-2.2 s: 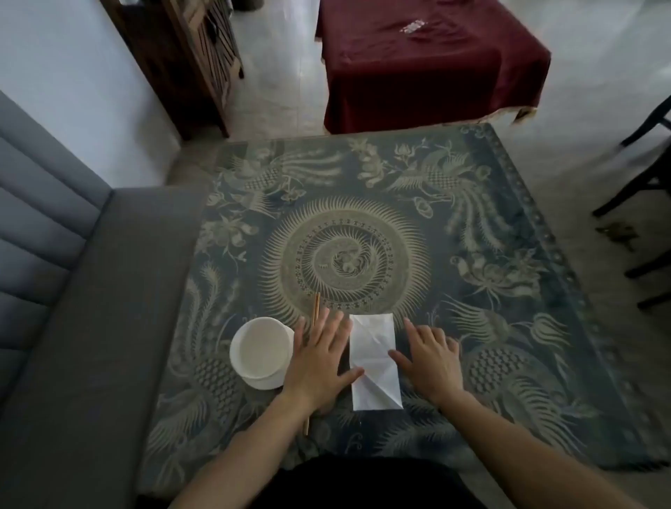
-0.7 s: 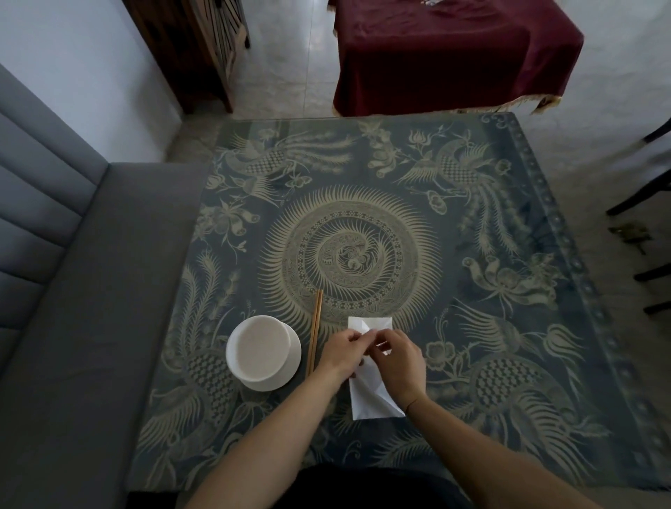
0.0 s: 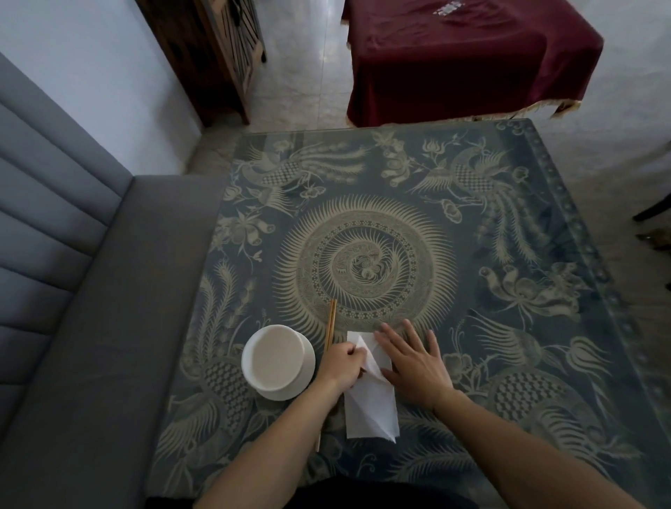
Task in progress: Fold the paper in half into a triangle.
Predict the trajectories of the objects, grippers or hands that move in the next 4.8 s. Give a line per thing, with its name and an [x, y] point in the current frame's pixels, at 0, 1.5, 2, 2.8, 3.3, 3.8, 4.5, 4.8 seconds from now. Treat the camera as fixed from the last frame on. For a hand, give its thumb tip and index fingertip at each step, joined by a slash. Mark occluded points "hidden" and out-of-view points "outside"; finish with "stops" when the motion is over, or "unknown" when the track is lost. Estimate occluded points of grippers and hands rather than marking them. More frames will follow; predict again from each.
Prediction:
white paper napkin: [370, 386] [412, 376] [414, 376] [417, 381] stops
left hand: [361, 349]/[363, 362] [402, 393]/[391, 356] [411, 400]/[401, 357] [396, 402]/[380, 359] [391, 339]/[378, 311] [456, 345]/[455, 319] [450, 351]/[451, 341] [450, 345]/[451, 338]
right hand: [379, 366]/[379, 327] [420, 391]/[431, 355] [428, 397]/[437, 361] [458, 405]/[470, 368] [450, 430]/[452, 389] stops

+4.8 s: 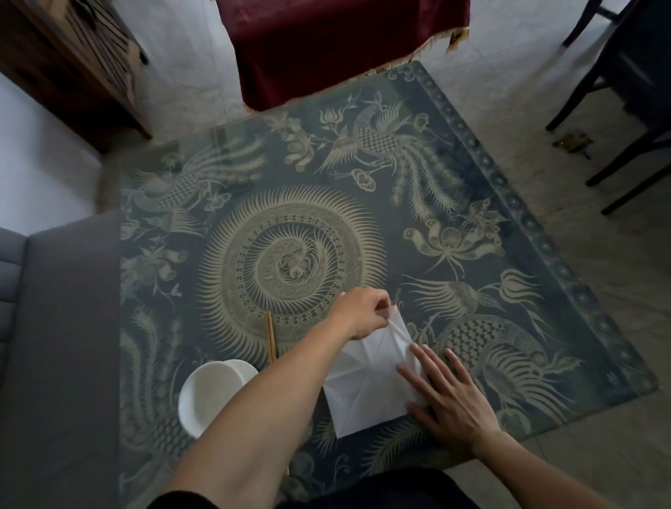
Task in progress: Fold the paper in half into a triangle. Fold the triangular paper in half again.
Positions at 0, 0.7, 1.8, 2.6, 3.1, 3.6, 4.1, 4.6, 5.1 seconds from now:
white paper napkin: [369, 373] [371, 376] [365, 384] [369, 386] [351, 370] [361, 384] [371, 387] stops
left hand: [388, 322]/[387, 314] [369, 336]/[366, 331] [346, 411]/[350, 406] [344, 406]/[346, 402] [387, 405]/[379, 357] [333, 371]/[320, 333] [351, 385]/[339, 342] [360, 422]/[345, 373] [371, 413]/[357, 366]
right hand: [409, 403]/[402, 360] [403, 373]/[410, 357] [439, 399]/[437, 394] [453, 397]/[440, 381] [387, 417]/[391, 370] [399, 417]/[399, 372] [416, 410]/[420, 364] [400, 413]/[402, 368] [386, 414]/[387, 367]

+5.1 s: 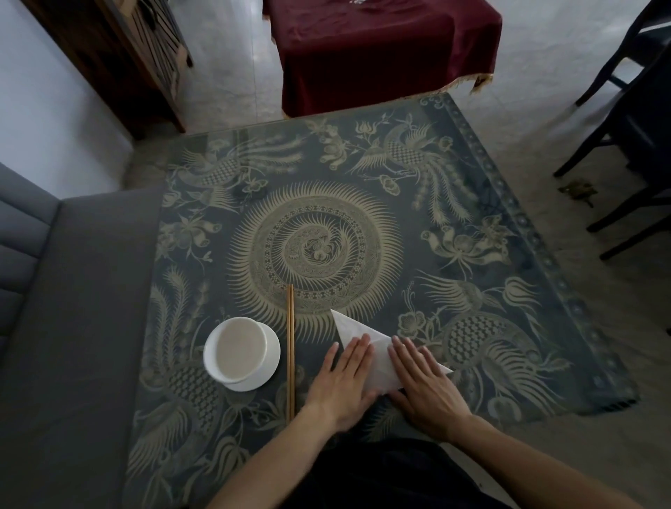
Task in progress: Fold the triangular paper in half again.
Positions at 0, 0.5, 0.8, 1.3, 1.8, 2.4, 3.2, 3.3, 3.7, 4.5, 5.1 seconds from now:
white paper napkin: [380, 362] [378, 363] [377, 362] [378, 361] [375, 360] [353, 335] [375, 340] [374, 335] [362, 337] stops
left hand: [377, 382]/[369, 340] [359, 388]/[348, 349] [356, 373]/[344, 337] [348, 329]/[344, 305] [349, 325]/[345, 322] [354, 302]/[354, 302] [381, 331]/[378, 332] [382, 334]/[377, 336] [380, 352]/[382, 348] [393, 374]/[385, 365] [377, 367]/[378, 348]
right hand: [390, 386]/[395, 346] [423, 390]/[429, 355] [414, 387]/[421, 350] [387, 399]/[380, 359] [385, 397]/[372, 364] [354, 367]/[352, 333] [385, 383]/[381, 352] [384, 384]/[380, 354] [414, 395]/[402, 375] [417, 405]/[403, 378] [408, 381]/[400, 358]

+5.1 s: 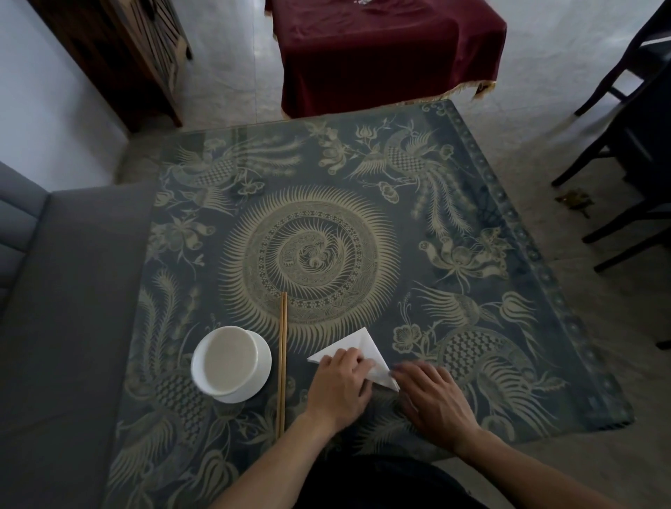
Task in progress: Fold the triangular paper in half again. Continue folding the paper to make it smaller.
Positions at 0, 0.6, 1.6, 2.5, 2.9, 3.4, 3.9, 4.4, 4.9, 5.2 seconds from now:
white paper napkin: [359, 352] [354, 359] [354, 356] [359, 358] [349, 356] [353, 359] [356, 362] [360, 365] [359, 369] [351, 361]
left hand: [371, 382]/[372, 362] [360, 380]/[347, 339] [359, 383]/[348, 343] [358, 390]/[347, 346] [354, 409]/[346, 361] [370, 419]/[363, 369] [337, 357]/[328, 330] [330, 359]/[323, 350] [336, 349]/[333, 351] [335, 339]/[334, 336]
right hand: [401, 398]/[394, 373] [355, 379]/[357, 336] [357, 377]/[358, 338] [385, 379]/[379, 343] [360, 374]/[354, 332] [390, 367]/[355, 330] [359, 351]/[349, 321] [356, 355]/[356, 330] [358, 353]/[365, 339] [363, 363]/[364, 346]

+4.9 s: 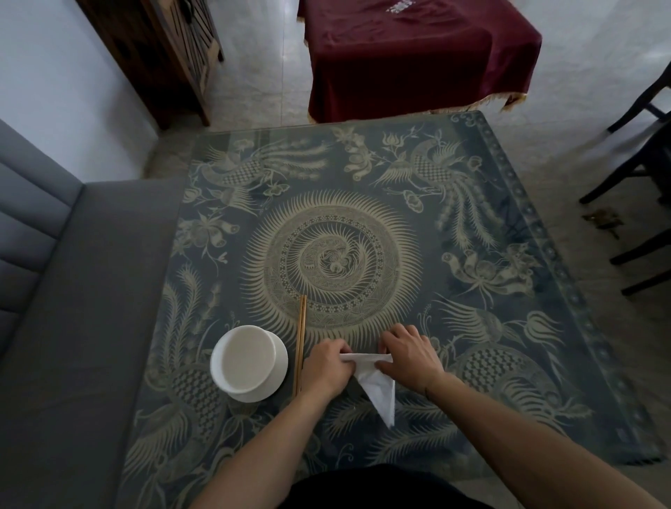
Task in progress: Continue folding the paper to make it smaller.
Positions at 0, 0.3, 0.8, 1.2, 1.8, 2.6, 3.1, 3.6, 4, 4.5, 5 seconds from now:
white paper napkin: [375, 379] [368, 370] [367, 367] [369, 364] [378, 366] [378, 367] [387, 375] [392, 376] [393, 376] [392, 376] [389, 371]
left hand: [353, 357]/[350, 358] [353, 346]/[352, 343] [363, 365]/[363, 357] [369, 387]/[365, 375] [363, 397]/[359, 381] [363, 397]/[366, 375] [379, 409]/[383, 359] [385, 407]/[385, 362] [386, 406]/[385, 362] [385, 407]/[385, 363] [383, 409]/[381, 355]
right hand: [375, 362]/[382, 348] [381, 373]/[382, 356] [383, 396]/[372, 372] [390, 404]/[377, 371] [399, 417]/[391, 384] [394, 414]/[398, 380] [396, 413]/[397, 369] [411, 417]/[411, 378] [400, 409]/[405, 367] [415, 417]/[415, 381] [396, 397]/[399, 359]

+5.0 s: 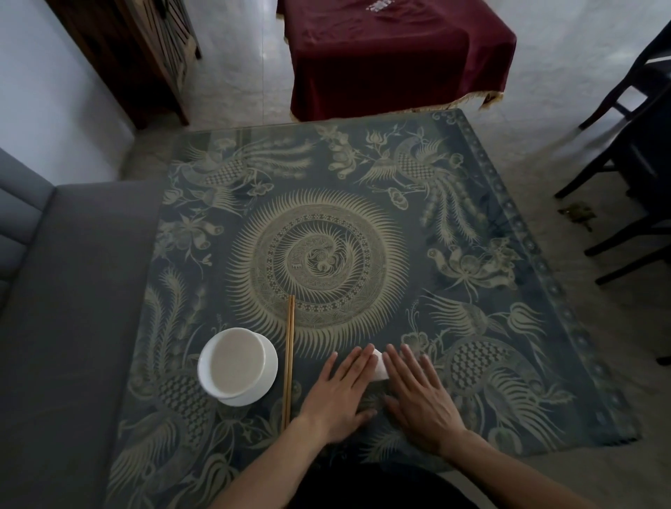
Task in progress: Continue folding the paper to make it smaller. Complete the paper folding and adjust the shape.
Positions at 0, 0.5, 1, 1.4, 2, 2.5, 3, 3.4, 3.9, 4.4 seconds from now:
white paper napkin: [380, 367] [370, 364] [363, 367] [359, 370] [360, 369] [358, 371] [373, 364] [369, 365] stops
left hand: [374, 406]/[371, 352] [370, 407]/[363, 351] [356, 417]/[352, 369] [337, 426]/[338, 397] [345, 420]/[348, 377] [336, 421]/[338, 392] [348, 381]/[363, 358] [344, 396]/[360, 364] [344, 405]/[357, 372] [353, 407]/[362, 371]
right hand: [387, 393]/[389, 355] [370, 387]/[372, 348] [357, 387]/[362, 342] [356, 402]/[363, 341] [361, 422]/[365, 340] [360, 424]/[365, 339] [381, 370]/[396, 358] [363, 365]/[384, 355] [382, 357]/[386, 355] [380, 350]/[379, 340]

